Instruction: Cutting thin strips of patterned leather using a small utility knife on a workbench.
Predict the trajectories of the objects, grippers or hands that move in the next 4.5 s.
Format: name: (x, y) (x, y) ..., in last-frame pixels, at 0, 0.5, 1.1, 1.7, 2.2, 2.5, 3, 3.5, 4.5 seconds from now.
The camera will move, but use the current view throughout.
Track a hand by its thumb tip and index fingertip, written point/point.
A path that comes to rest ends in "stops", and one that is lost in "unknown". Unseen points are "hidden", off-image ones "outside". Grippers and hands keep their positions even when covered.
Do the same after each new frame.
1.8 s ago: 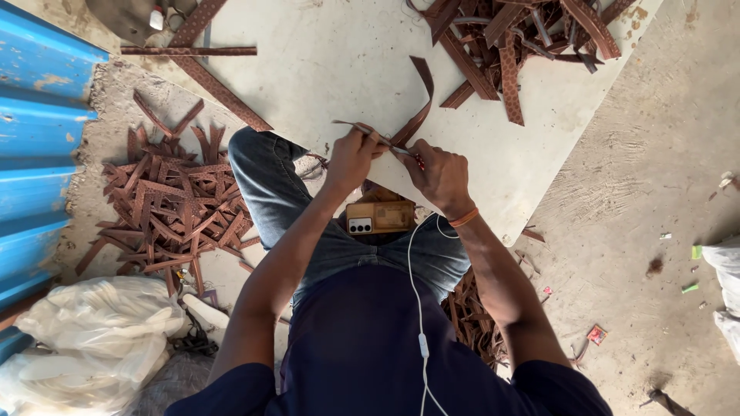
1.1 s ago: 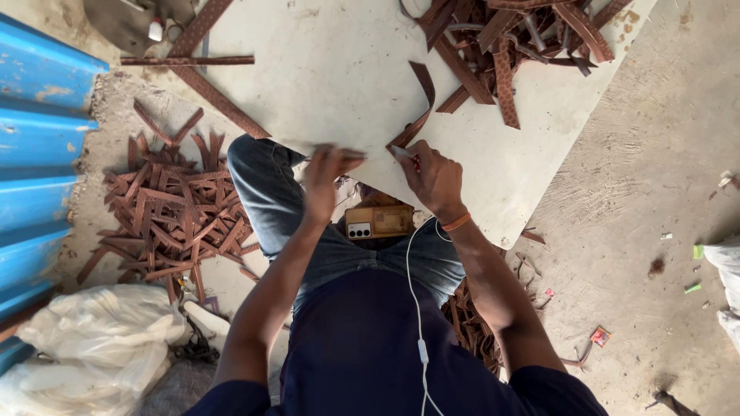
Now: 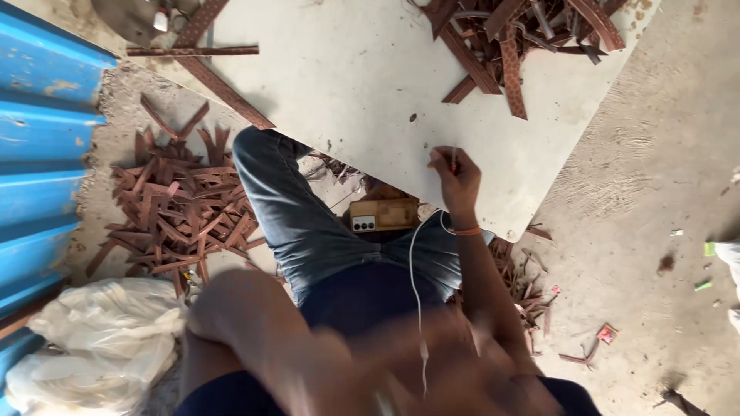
small red-handled cutter: (453, 162) (436, 167) (449, 161) (444, 163) (430, 154) (436, 159) (431, 164) (428, 177) (399, 166)
V-shaped brown leather strap: hidden hidden hidden (428, 68) (401, 138) (406, 125) (408, 143) (404, 132) (389, 135)
thin grey leather strip: hidden hidden hidden hidden (382, 103) (425, 131) hidden hidden (349, 149)
left hand: (476, 322)/(462, 291) (481, 403)/(491, 380) (544, 97)/(567, 49) (419, 121)/(410, 123) (390, 136)/(378, 128) (409, 146)/(402, 118) (402, 144)/(408, 123) (401, 156)/(404, 145) (380, 162)/(381, 146)
right hand: (436, 154)/(435, 151) (425, 155)/(425, 154) (431, 152)/(430, 150) (429, 151)/(427, 147) (418, 152)/(421, 143) (422, 155)/(425, 142) (416, 160)/(424, 138) (424, 179)/(429, 168) (385, 164)/(387, 161)

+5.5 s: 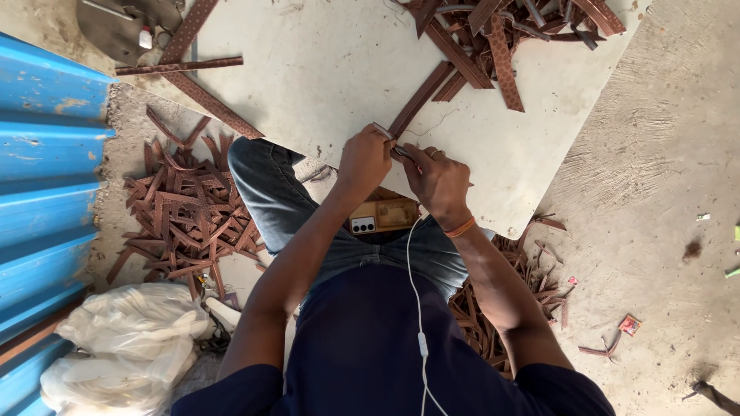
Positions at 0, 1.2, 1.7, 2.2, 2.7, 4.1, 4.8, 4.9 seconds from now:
V-shaped brown leather strap: (399, 128) (398, 128) (396, 132) (395, 133) (398, 134) (393, 137) (382, 135) (382, 136)
thin grey leather strip: (383, 132) (382, 124) (374, 127) (360, 151) (380, 147) (366, 142) (357, 141) (355, 140)
left hand: (391, 143)/(390, 144) (390, 138)/(386, 141) (387, 140)/(381, 146) (388, 162)/(388, 150) (387, 150)/(383, 157) (381, 150)/(383, 145) (368, 147)/(366, 141) (369, 149)/(367, 148)

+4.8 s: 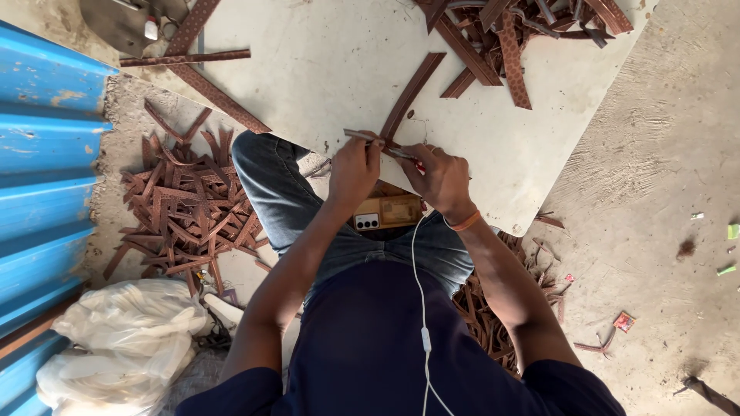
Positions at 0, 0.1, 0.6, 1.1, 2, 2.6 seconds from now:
thin grey leather strip: (364, 135) (362, 134) (364, 139) (360, 148) (360, 147) (330, 154)
left hand: (375, 141)/(374, 136) (376, 143)/(374, 143) (377, 146)/(375, 142) (373, 151)/(373, 145) (371, 149)/(376, 147) (342, 152)/(354, 150)

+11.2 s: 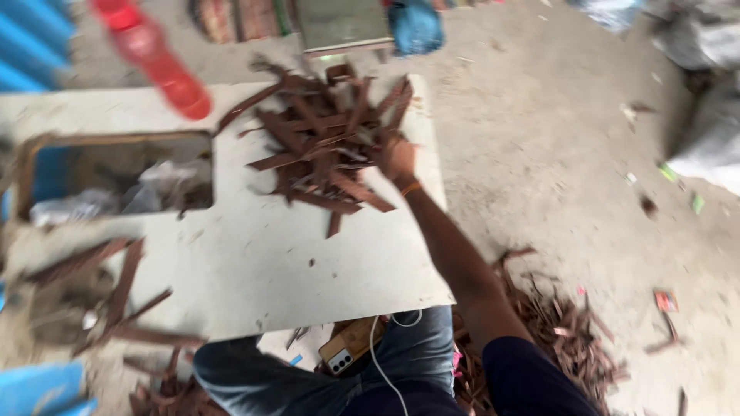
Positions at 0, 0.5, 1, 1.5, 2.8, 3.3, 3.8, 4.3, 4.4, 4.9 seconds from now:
small red-handled cutter: hidden (358, 271) (360, 269) (350, 268) (360, 270) (349, 293) (351, 292) (339, 296) (338, 295) (348, 296)
V-shaped brown leather strap: hidden (332, 265) (322, 277) (320, 280) (329, 282) stops
left hand: (61, 356)/(64, 348) (217, 341)/(214, 336) (331, 292)/(327, 283) (335, 294)/(320, 287) (341, 296)/(331, 290) (339, 296)/(331, 290) (327, 296)/(329, 289) (330, 295)/(330, 290) (330, 296)/(330, 290) (321, 296)/(325, 293)
right hand: (372, 145)/(376, 128) (354, 273)/(358, 258) (348, 274)/(355, 261) (335, 277)/(338, 260) (343, 276)/(345, 270) (334, 295)/(338, 286) (340, 296)/(340, 282) (337, 298)/(336, 290) stops

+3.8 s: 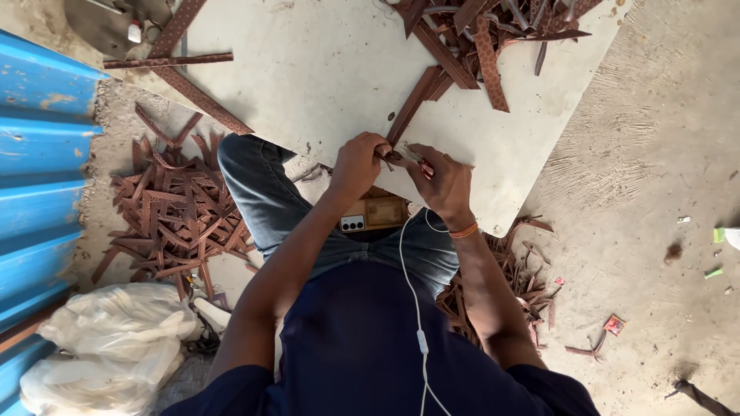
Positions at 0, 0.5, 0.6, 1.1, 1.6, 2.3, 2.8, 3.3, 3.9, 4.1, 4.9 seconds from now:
small red-handled cutter: (420, 163) (404, 161) (404, 159) (412, 165) (406, 161) (412, 166) (402, 164) (402, 162) (401, 164) (396, 161) (393, 161)
left hand: (380, 152)/(386, 146) (385, 153)/(388, 148) (385, 155)/(388, 148) (377, 149)/(382, 149) (379, 162)/(384, 153) (382, 160)/(384, 150) (375, 153)/(381, 149) (377, 150)/(382, 149) (368, 147)/(376, 152) (368, 147)/(375, 152) (365, 155)/(369, 152)
right hand: (406, 161)/(413, 147) (402, 162)/(405, 152) (403, 159)/(404, 152) (405, 162)/(406, 155) (398, 161)/(402, 152) (405, 167)/(413, 157) (401, 165)/(408, 163) (398, 162)/(406, 158) (395, 167)/(403, 159) (390, 163)/(398, 160) (388, 163)/(394, 159)

